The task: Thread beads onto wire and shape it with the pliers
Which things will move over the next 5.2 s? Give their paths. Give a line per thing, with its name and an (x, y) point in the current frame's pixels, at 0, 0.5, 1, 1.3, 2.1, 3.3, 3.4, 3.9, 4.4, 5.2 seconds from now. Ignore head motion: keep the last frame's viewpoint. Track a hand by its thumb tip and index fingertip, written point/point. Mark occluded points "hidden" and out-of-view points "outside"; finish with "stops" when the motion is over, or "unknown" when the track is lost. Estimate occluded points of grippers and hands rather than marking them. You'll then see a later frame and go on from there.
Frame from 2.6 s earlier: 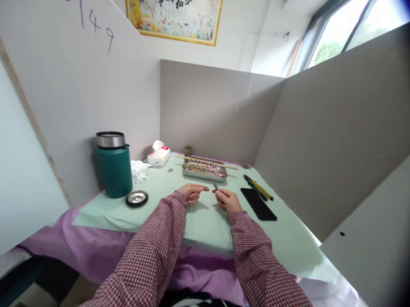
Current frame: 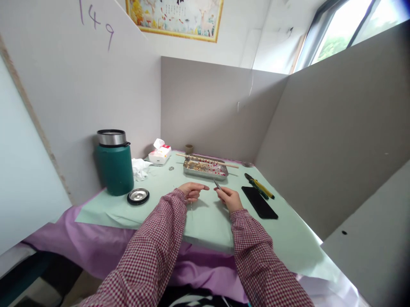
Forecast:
black-handled pliers: (219, 188) (219, 187) (219, 188) (219, 188) (219, 187) (213, 196) stops
left hand: (204, 187)/(209, 189) (204, 187)/(209, 189) (204, 187)/(209, 189) (204, 187)/(209, 189) (205, 188)/(208, 191) (202, 181)/(202, 181) (203, 182)/(203, 182) (211, 187)/(210, 188) (212, 186)/(209, 187) (208, 183)/(213, 190)

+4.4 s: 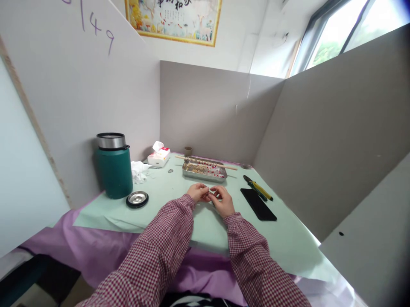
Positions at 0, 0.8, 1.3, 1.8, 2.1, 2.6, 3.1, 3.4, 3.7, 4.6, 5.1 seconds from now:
black-handled pliers: (215, 202) (215, 202) (215, 202) (210, 203) (210, 208) (207, 188) (206, 189) (203, 187) (205, 187) (205, 190) (202, 188)
thin wire with bead: (209, 191) (207, 191) (219, 189) (215, 192) (218, 191) (220, 191) (213, 187) stops
left hand: (211, 188)/(208, 190) (207, 185)/(212, 192) (202, 185)/(204, 185) (207, 195)/(205, 195) (214, 205)/(208, 205) (206, 190)/(206, 186) (210, 189)/(211, 189) (205, 184)/(205, 185) (208, 185)/(208, 184) (206, 198)/(210, 184) (210, 193)/(210, 190)
right hand: (211, 194)/(211, 191) (210, 195)/(208, 195) (221, 191)/(218, 191) (216, 194)/(215, 194) (218, 193)/(218, 193) (221, 188)/(221, 189) (215, 184)/(217, 185) (220, 184)/(221, 185) (221, 184)/(222, 184) (220, 184)/(221, 185) (218, 185)/(219, 185)

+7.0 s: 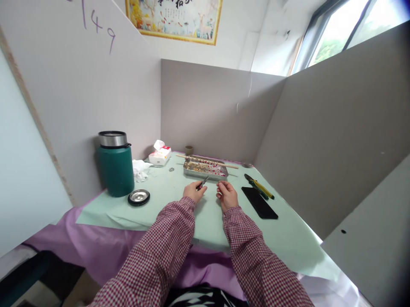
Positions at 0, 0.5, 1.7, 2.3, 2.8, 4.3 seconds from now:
left hand: (206, 187)/(205, 185) (208, 191)/(209, 190) stops

